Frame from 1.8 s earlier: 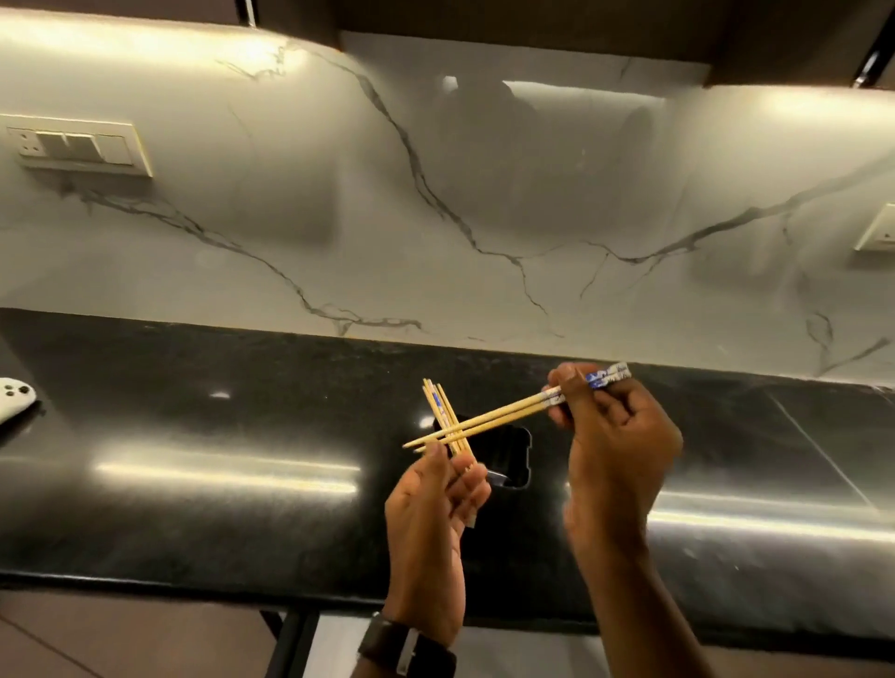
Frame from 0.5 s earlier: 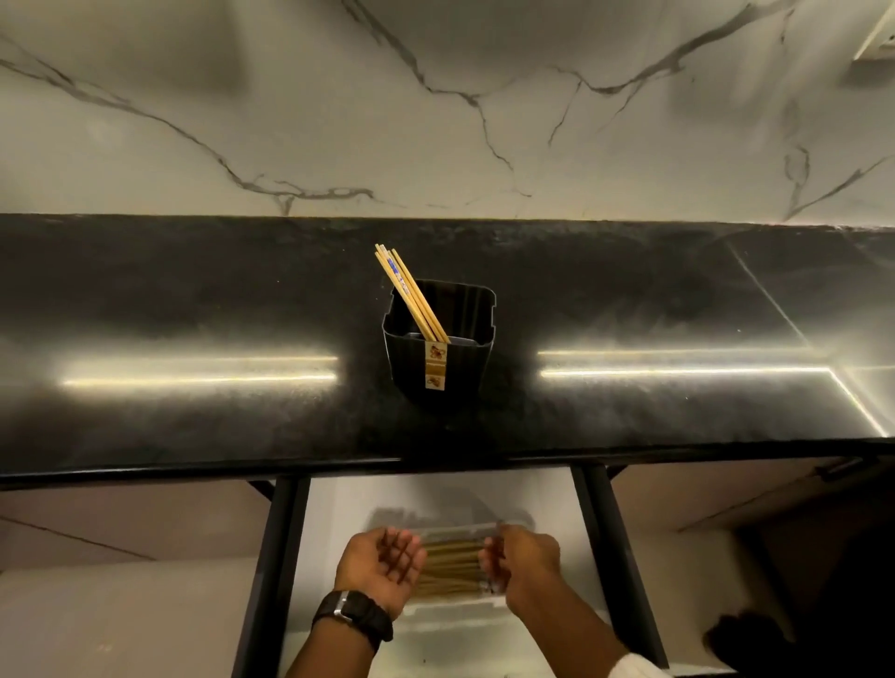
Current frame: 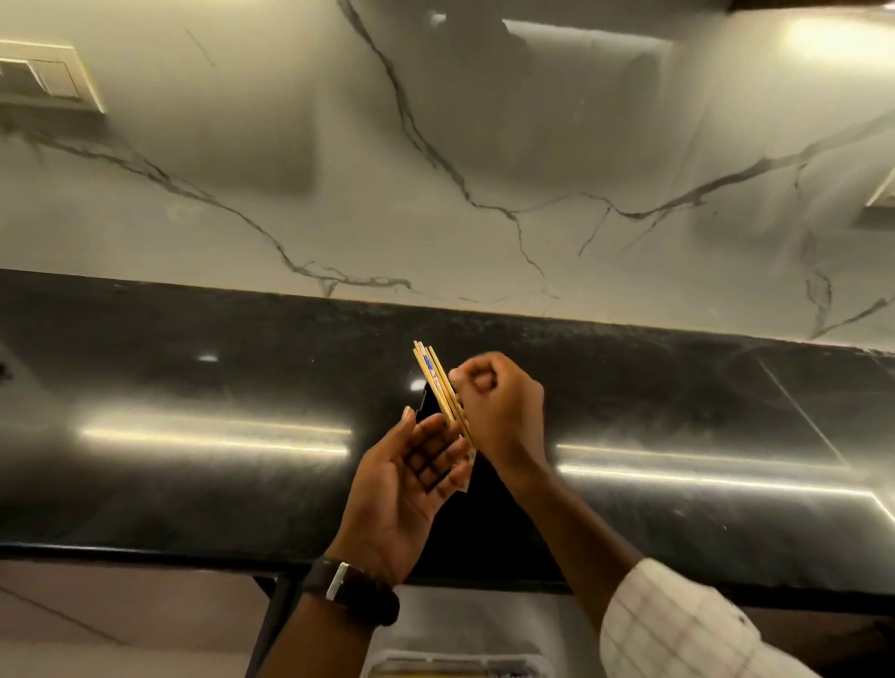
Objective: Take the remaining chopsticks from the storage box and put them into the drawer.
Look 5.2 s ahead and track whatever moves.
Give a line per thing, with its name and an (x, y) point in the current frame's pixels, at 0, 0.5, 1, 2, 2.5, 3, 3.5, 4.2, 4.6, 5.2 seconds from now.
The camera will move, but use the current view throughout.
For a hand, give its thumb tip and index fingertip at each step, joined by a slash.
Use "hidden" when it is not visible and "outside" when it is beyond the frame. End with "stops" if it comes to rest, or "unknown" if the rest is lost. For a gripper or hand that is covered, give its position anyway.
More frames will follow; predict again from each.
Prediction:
bunch of wooden chopsticks with blue-patterned ends: (447, 397) (453, 404) (458, 386) (449, 463) (423, 627) (437, 668) outside stops
left hand: (414, 415)/(449, 425) (397, 400)/(430, 413) (398, 405)/(429, 418) (470, 460)/(482, 451) (418, 618)/(426, 614) unknown
right hand: (461, 370)/(462, 374) (419, 374)/(430, 359) (435, 344)/(436, 345) (552, 508)/(505, 507) (503, 658)/(493, 655) unknown

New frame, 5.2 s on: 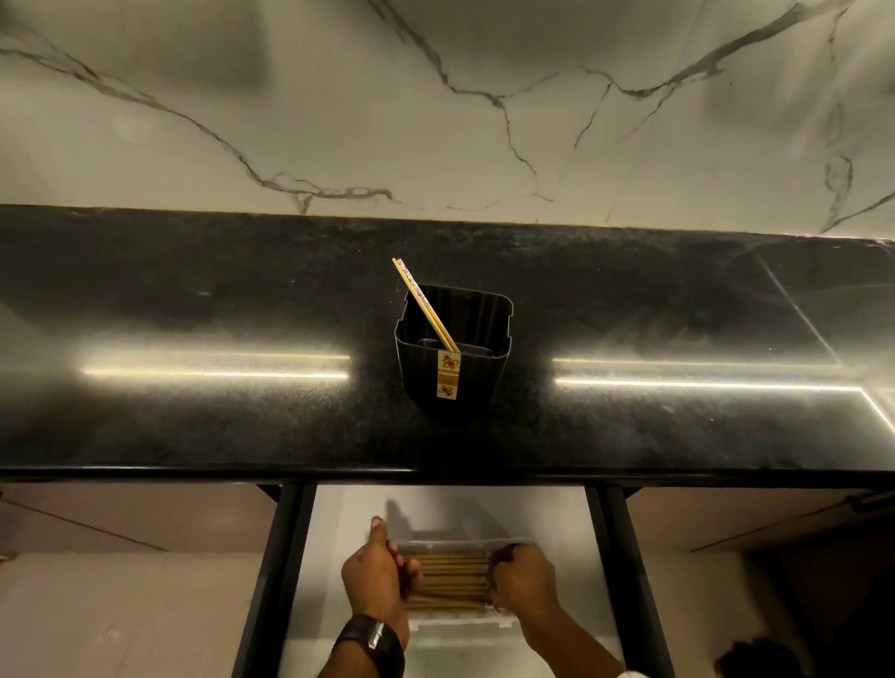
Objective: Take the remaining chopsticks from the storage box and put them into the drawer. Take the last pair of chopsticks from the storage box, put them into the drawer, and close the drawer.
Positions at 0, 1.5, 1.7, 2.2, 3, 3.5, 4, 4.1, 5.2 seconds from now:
pair of wooden chopsticks with blue-patterned ends: (432, 315) (456, 243) (493, 259) (529, 265) (431, 340) (479, 365) (484, 414) (483, 425) (448, 587)
left hand: (381, 523)/(400, 548) (453, 303)/(458, 294) (479, 323)/(488, 312) (436, 369)/(452, 382) (434, 353)/(464, 343) (482, 404)/(500, 428) (467, 478)/(482, 503) (463, 490)/(476, 516) (391, 584)/(400, 582)
right hand: (507, 568)/(493, 564) (426, 251)/(435, 245) (470, 246)/(481, 242) (697, 175)/(697, 181) (487, 404)/(482, 384) (486, 357)/(490, 326) (495, 382)/(509, 326) (494, 396)/(513, 322) (508, 587)/(505, 584)

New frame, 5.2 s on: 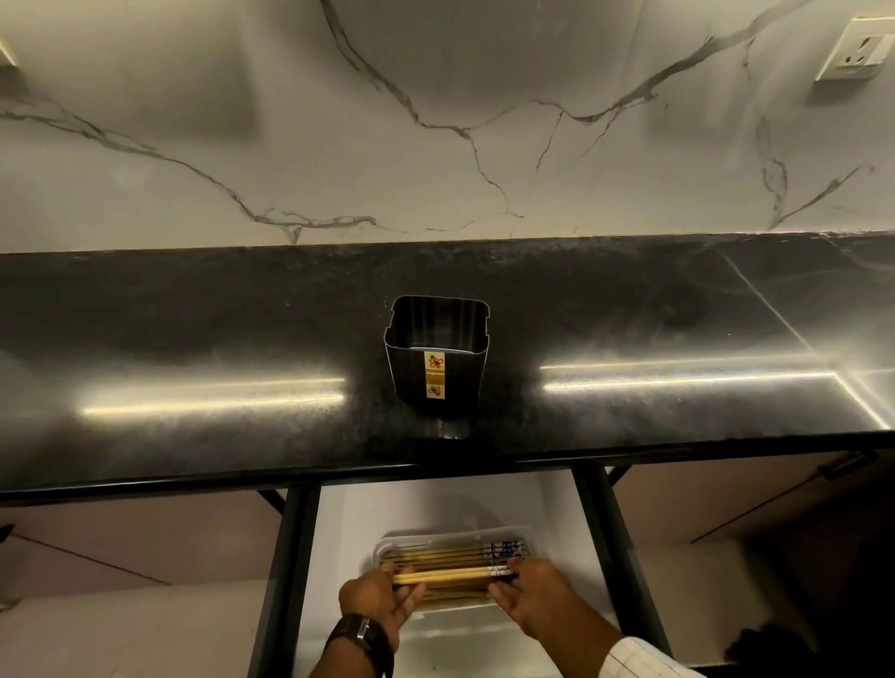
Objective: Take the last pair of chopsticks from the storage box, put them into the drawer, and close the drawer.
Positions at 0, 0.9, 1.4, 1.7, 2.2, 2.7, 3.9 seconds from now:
kitchen drawer with black handle: (450, 580) (450, 580) (459, 582) (459, 576) (462, 547) (450, 564) (451, 508)
left hand: (395, 575)/(404, 573) (401, 559)/(412, 569) outside/(463, 676) outside/(456, 666) (446, 626)/(453, 599) (436, 644)/(432, 590) (421, 543)/(418, 531)
right hand: (505, 570)/(503, 570) (518, 574)/(512, 586) outside/(510, 673) outside/(503, 649) (507, 626)/(495, 603) (512, 657)/(516, 636) (494, 534)/(490, 526)

